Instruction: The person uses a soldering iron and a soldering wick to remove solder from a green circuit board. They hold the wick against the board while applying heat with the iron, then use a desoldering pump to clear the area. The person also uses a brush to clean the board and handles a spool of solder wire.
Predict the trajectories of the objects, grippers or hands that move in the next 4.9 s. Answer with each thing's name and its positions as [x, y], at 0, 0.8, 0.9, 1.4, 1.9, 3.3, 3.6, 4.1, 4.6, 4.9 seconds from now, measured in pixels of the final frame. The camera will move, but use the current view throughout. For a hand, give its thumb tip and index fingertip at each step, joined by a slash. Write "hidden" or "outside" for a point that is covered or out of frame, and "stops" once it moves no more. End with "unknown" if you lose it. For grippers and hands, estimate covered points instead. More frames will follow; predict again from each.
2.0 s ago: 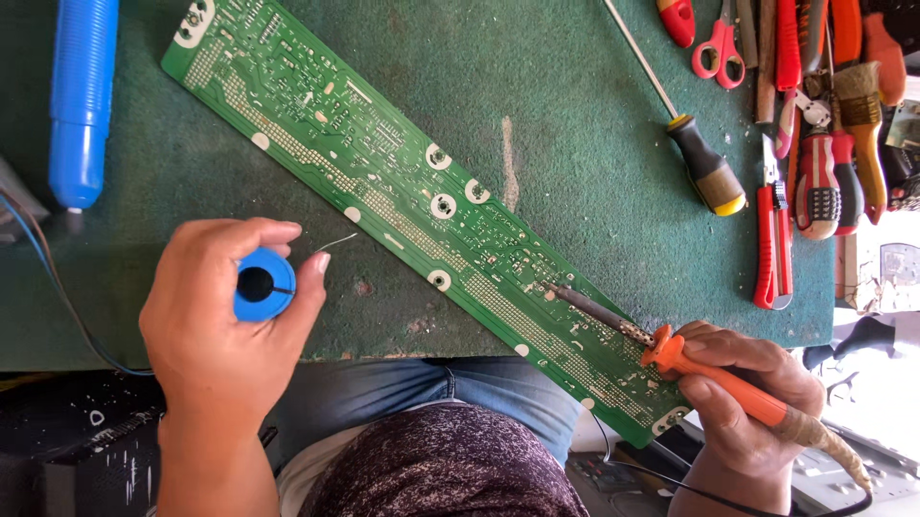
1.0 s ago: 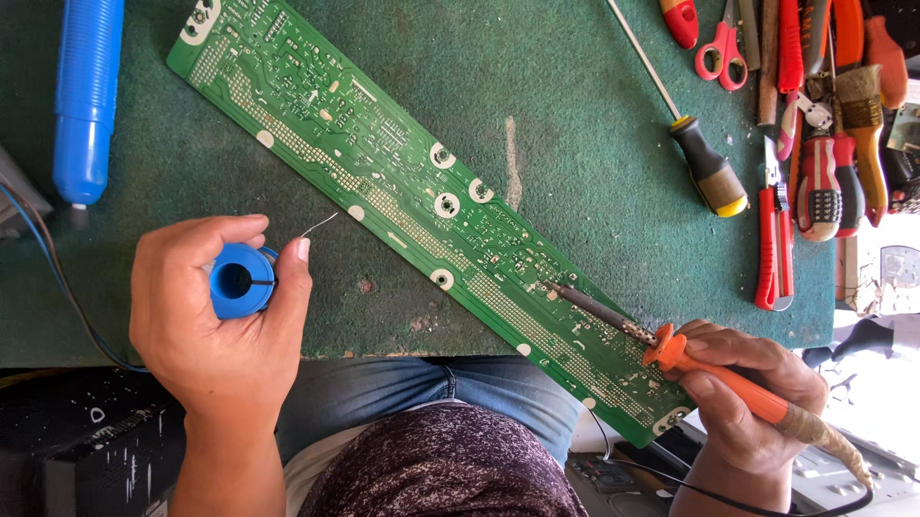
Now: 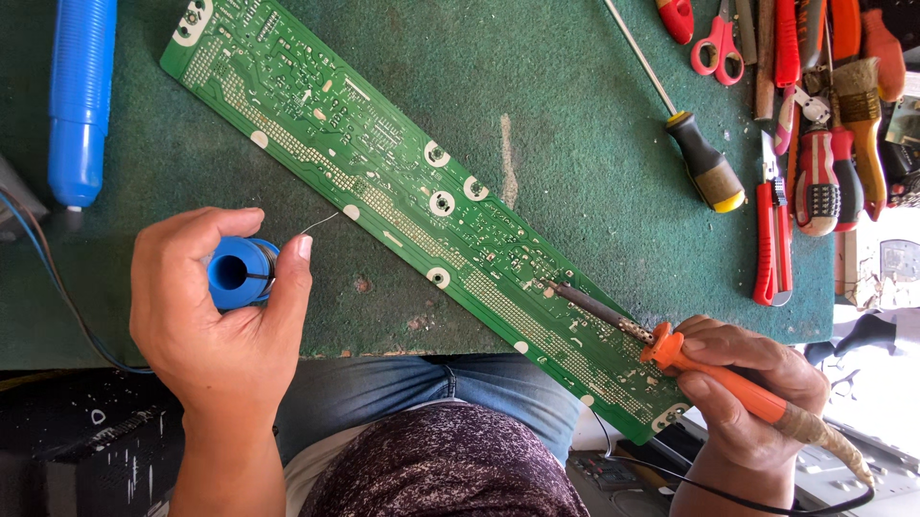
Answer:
blue and yellow desoldering pump: [83, 55] outside outside outside [360, 309] [443, 311] [440, 304] stops
left hand: [297, 230]/[246, 221] [130, 25]/outside [95, 19]/outside outside [281, 349]/[416, 267] [428, 351]/[408, 256] [423, 341]/[409, 250] stops
right hand: [690, 381]/[701, 349] [682, 363]/[691, 337] [682, 364]/[689, 338] [683, 366]/[692, 344] [687, 365]/[689, 342] [713, 386]/[713, 351] [696, 378]/[698, 348] stops

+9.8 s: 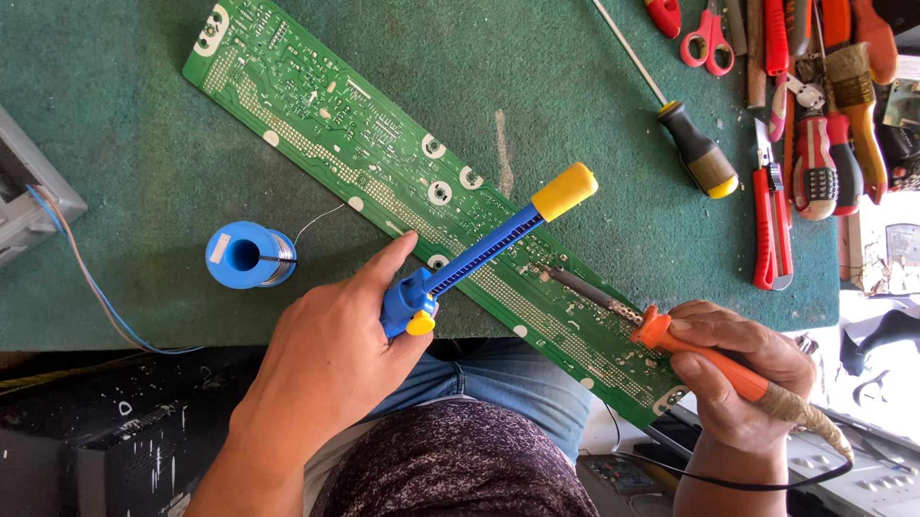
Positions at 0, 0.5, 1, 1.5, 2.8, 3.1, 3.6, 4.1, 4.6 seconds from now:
blue and yellow desoldering pump: [433, 284] [430, 284] [431, 281] [427, 280] [455, 364] [461, 352] [468, 358] [471, 358] [477, 359]
left hand: [420, 324]/[406, 235] [419, 325]/[407, 234] [419, 319]/[407, 235] [421, 312]/[410, 238] [487, 505]/[490, 262] [491, 482]/[495, 258] [494, 500]/[508, 266] [491, 498]/[508, 268] [501, 496]/[512, 269]

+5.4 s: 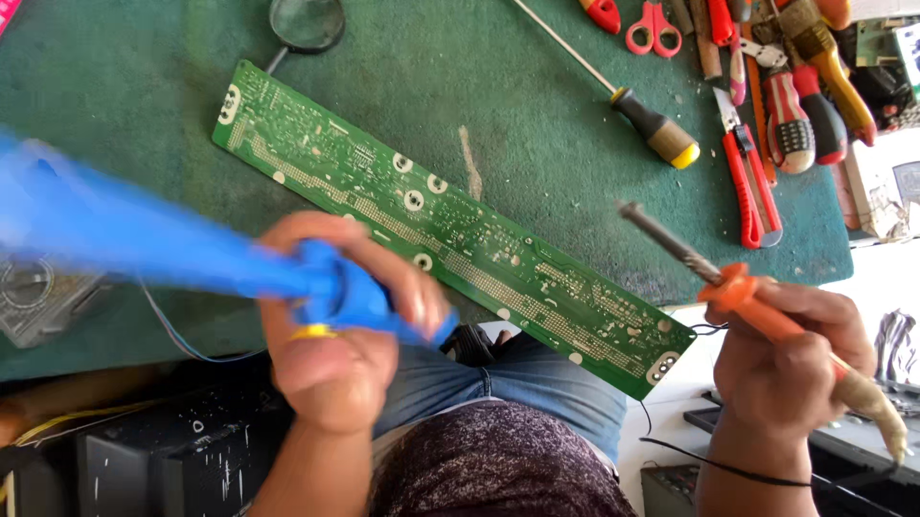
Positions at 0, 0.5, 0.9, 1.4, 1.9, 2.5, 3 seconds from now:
orange soldering iron: [747, 302] [597, 413] [697, 348] [546, 354] [792, 319] [770, 268] hidden
blue and yellow desoldering pump: [287, 276] [540, 428] [506, 402] [515, 401] [474, 361] [125, 117] [91, 102]
left hand: [350, 375]/[352, 259] [599, 507]/[552, 414] [531, 439]/[510, 381] [544, 413]/[534, 393] [468, 438]/[475, 350] [156, 151]/[98, 104] [207, 163]/[160, 109]
right hand: [800, 338]/[770, 305] [651, 458]/[618, 406] [743, 389]/[715, 353] [585, 371]/[569, 355] [836, 372]/[811, 323] [768, 299]/[764, 279] unknown

